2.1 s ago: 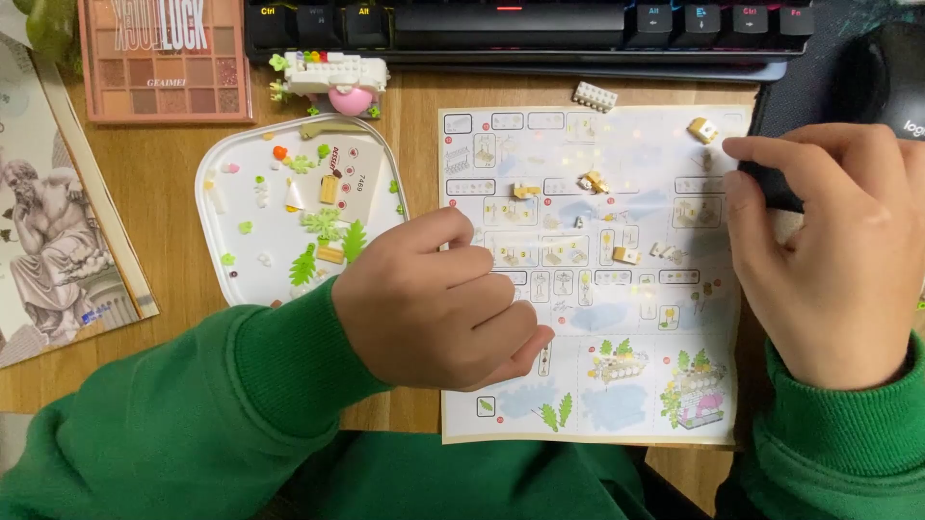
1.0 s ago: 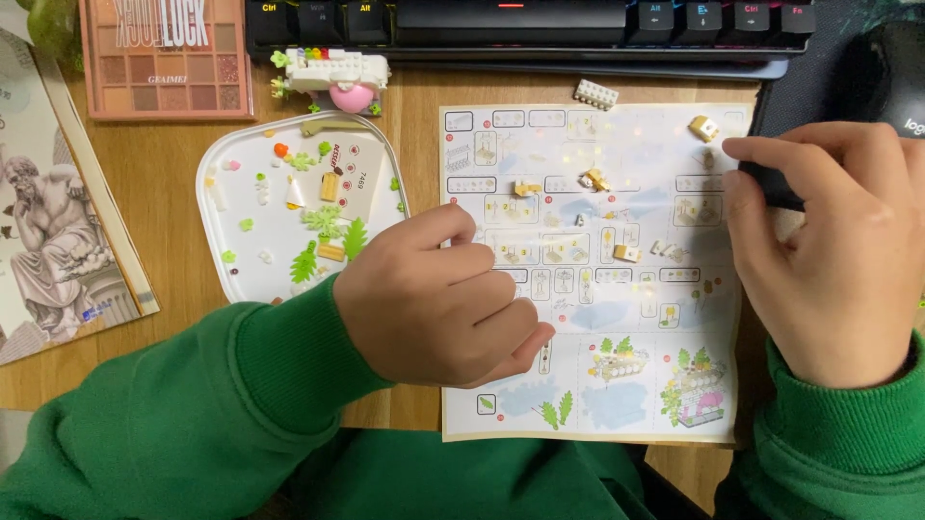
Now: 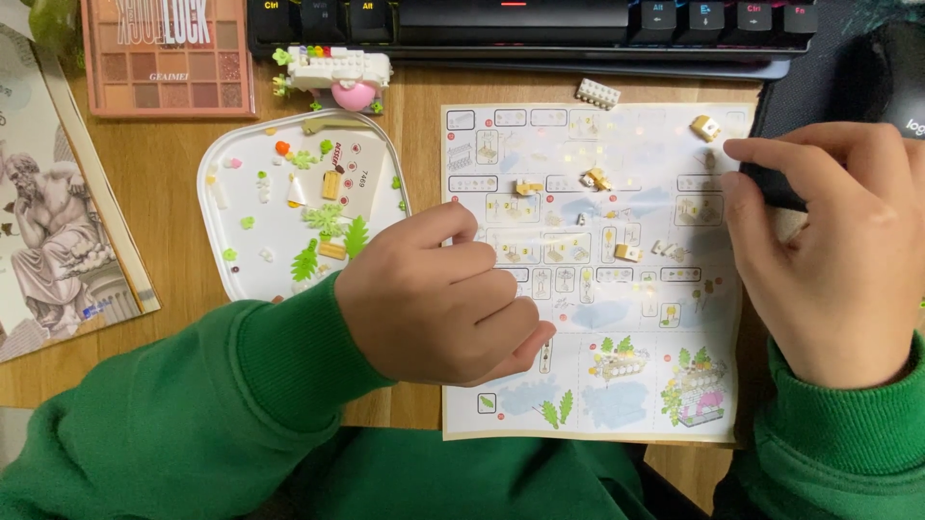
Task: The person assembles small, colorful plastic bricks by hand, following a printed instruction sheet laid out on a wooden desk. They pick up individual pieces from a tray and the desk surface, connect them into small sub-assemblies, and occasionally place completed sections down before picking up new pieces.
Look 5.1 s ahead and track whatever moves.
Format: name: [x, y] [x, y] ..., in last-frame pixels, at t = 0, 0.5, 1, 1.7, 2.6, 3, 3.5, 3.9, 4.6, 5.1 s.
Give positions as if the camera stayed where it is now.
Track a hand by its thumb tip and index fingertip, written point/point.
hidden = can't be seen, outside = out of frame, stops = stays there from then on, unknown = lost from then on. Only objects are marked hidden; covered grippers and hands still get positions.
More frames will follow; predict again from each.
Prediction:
left hand: [549, 322]/[470, 327] [550, 319]/[468, 324] [534, 309]/[459, 321] [377, 292]/[467, 54] [393, 325]/outside [503, 269]/[524, 167] [506, 269]/[515, 172] stops
right hand: [743, 168]/[735, 146] [740, 166]/[737, 146] [799, 181]/[810, 107] outside/[913, 44] outside [655, 183]/[616, 145] [775, 125]/[734, 109] [636, 179]/[629, 150] [606, 205]/[596, 176] [600, 206]/[597, 177]

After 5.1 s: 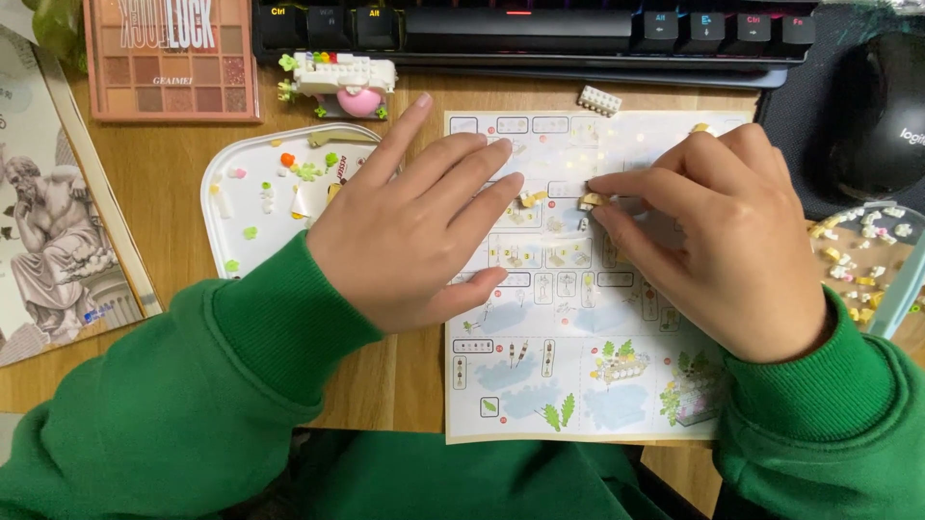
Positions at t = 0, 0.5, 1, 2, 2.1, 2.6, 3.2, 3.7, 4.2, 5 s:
yellow and white layered brick block: hidden hidden hidden [603, 268] [594, 283] [574, 303] [567, 312] [563, 305] [552, 301] [448, 187]
left hand: [505, 273]/[513, 180] [505, 273]/[513, 180] [509, 265]/[511, 179] [530, 254]/[536, 205] [552, 298]/[552, 238] [560, 311]/[573, 279] [553, 303]/[565, 287] [546, 306]/[562, 285] [538, 293]/[539, 293] [430, 204]/[435, 195]
right hand: [599, 208]/[596, 179] [601, 208]/[598, 179] [612, 196]/[598, 178] [601, 259]/[627, 248] [599, 274]/[614, 258] [587, 285]/[610, 265] [577, 315]/[582, 290] [578, 318]/[572, 296] [579, 297]/[593, 277] [645, 200]/[653, 190]

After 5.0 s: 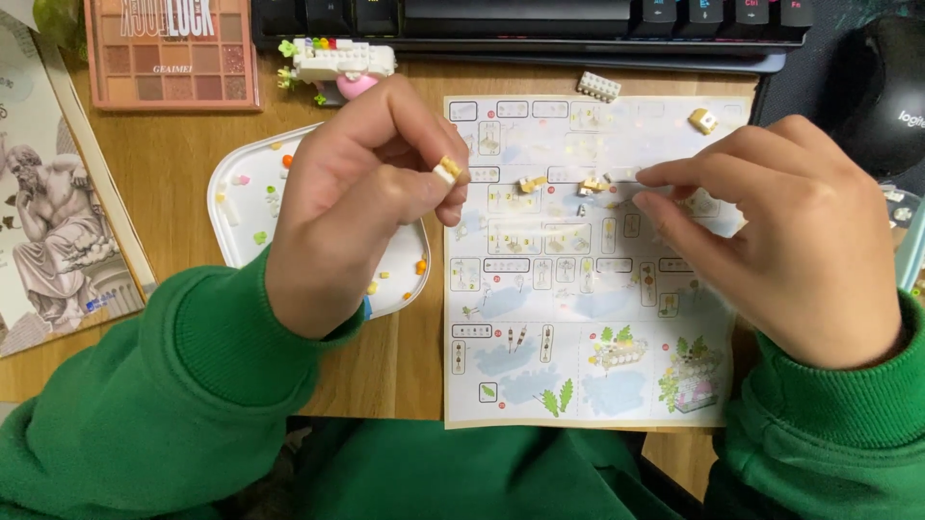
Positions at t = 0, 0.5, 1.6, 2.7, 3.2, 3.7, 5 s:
yellow and white layered brick block: [448, 170] [451, 171] [441, 107] [452, 108] [453, 109] [458, 112] [464, 113]
left hand: [430, 188]/[435, 179] [459, 193]/[444, 174] [435, 126]/[444, 97] [447, 130]/[455, 93] [444, 132]/[453, 94] [449, 137]/[457, 96] [453, 130]/[470, 89]
right hand: [645, 188]/[653, 178] [650, 188]/[658, 174] [703, 154]/[701, 151] [715, 153]/[704, 148] [710, 157]/[703, 152] [709, 160]/[701, 154] [702, 163]/[698, 155]

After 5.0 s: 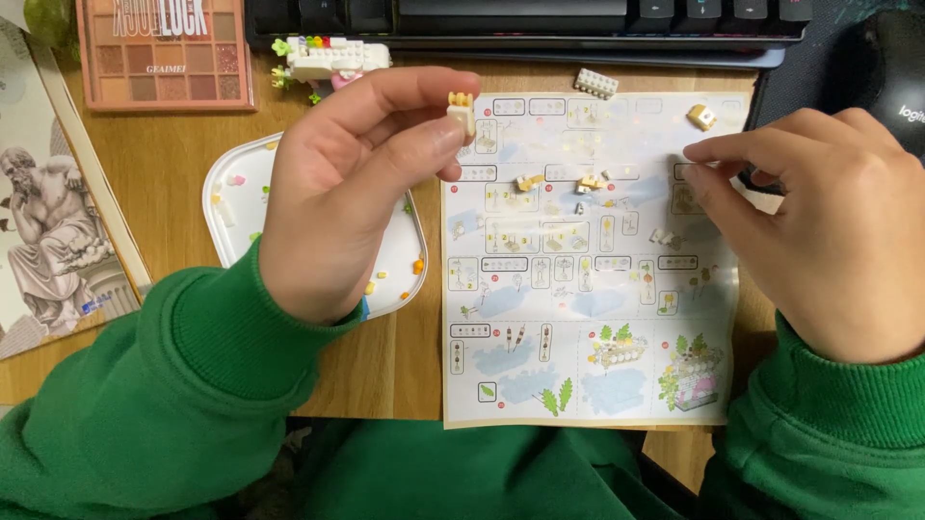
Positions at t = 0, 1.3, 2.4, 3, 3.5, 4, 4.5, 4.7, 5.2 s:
yellow and white stepped brick cluster: [529, 182] [529, 182] [529, 182] [535, 190] [543, 216] stops
irregular yellow and white brick cluster: [590, 183] [590, 183] [590, 183] [596, 187] [619, 204] [624, 205] [611, 223] [601, 239] [597, 237]
yellow and white layered brick block: [461, 111] [494, 142] [519, 258] stops
left hand: [450, 128]/[466, 86] [482, 162]/[501, 112] [529, 208]/[521, 193] [530, 172]/[507, 183] [533, 179]/[504, 206] [531, 206]/[516, 198] [530, 191]/[516, 200] [535, 191]/[516, 200] [515, 172]/[522, 196]
right hand: [702, 160]/[697, 152] [609, 185]/[605, 160] [695, 147]/[695, 128] [601, 188]/[616, 166] [629, 200]/[637, 179] [652, 205]/[637, 179] [633, 217]/[629, 194] [628, 232]/[611, 210] [716, 144]/[737, 101]

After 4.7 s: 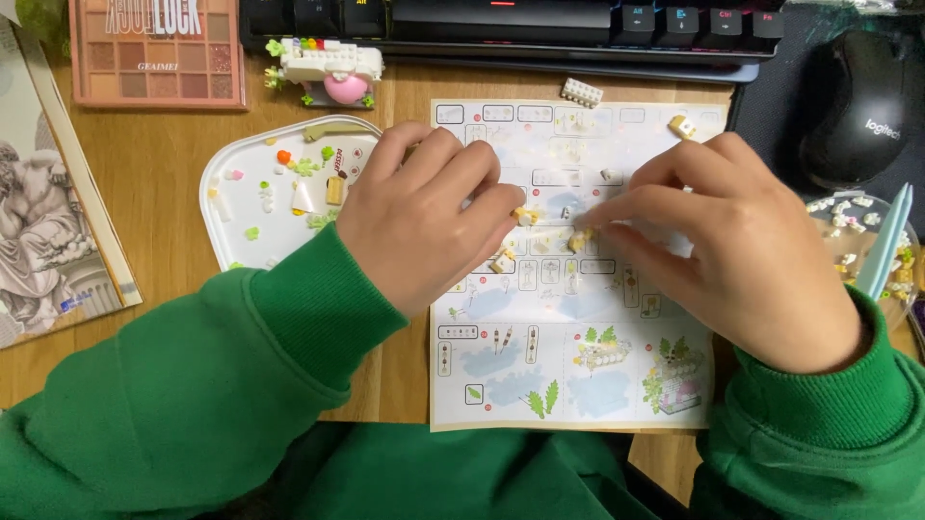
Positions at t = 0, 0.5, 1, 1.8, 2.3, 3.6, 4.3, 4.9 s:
yellow and white stepped brick cluster: [526, 215] [525, 214] [525, 214] [524, 214] [528, 218] [529, 223] [533, 198] [485, 167]
square yellow and white brick block: [682, 127] [684, 126] [624, 155] [569, 217] [589, 221] [530, 264] stops
left hand: [516, 192]/[497, 200] [496, 172]/[503, 195] [486, 171]/[498, 195] [518, 208]/[501, 197] [515, 206]/[507, 203] [519, 219]/[511, 204] [529, 207]/[526, 188] [482, 169]/[471, 164]
right hand: [606, 233]/[589, 211] [690, 151]/[709, 110] [627, 155]/[647, 149] [582, 238]/[577, 204] [608, 213]/[591, 215] [547, 228]/[558, 214] [534, 255]/[549, 211] [504, 279]/[511, 260]

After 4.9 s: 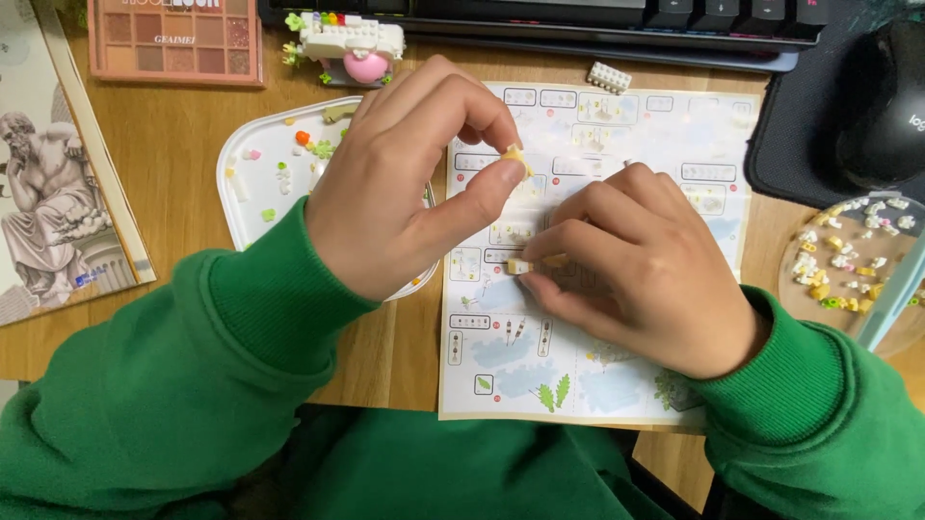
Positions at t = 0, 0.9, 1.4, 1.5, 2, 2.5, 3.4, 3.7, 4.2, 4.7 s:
yellow and white stepped brick cluster: [516, 159] [525, 159] [527, 171] [528, 172] [535, 218] [551, 241] [441, 286] [522, 209] [561, 221] [579, 248]
yellow and white layered brick block: [517, 266] [544, 239] [536, 230] [537, 226] hidden hidden [534, 273] [534, 273] [534, 273] hidden
left hand: [513, 161]/[501, 156] [521, 164]/[514, 155] [525, 181]/[518, 167] [526, 184]/[520, 170] [532, 237]/[531, 201] [544, 256]/[551, 224] [432, 293]/[421, 281] [514, 223]/[516, 216] [547, 234]/[565, 219] [561, 260]/[597, 242]
right hand: [525, 274]/[534, 255] [554, 261]/[576, 263] [552, 244]/[540, 226] [550, 238]/[539, 218] [549, 232]/[550, 196] [549, 241]/[562, 218] [623, 245]/[606, 212] [625, 234]/[626, 224] [612, 204]/[628, 203] [598, 223]/[618, 211]

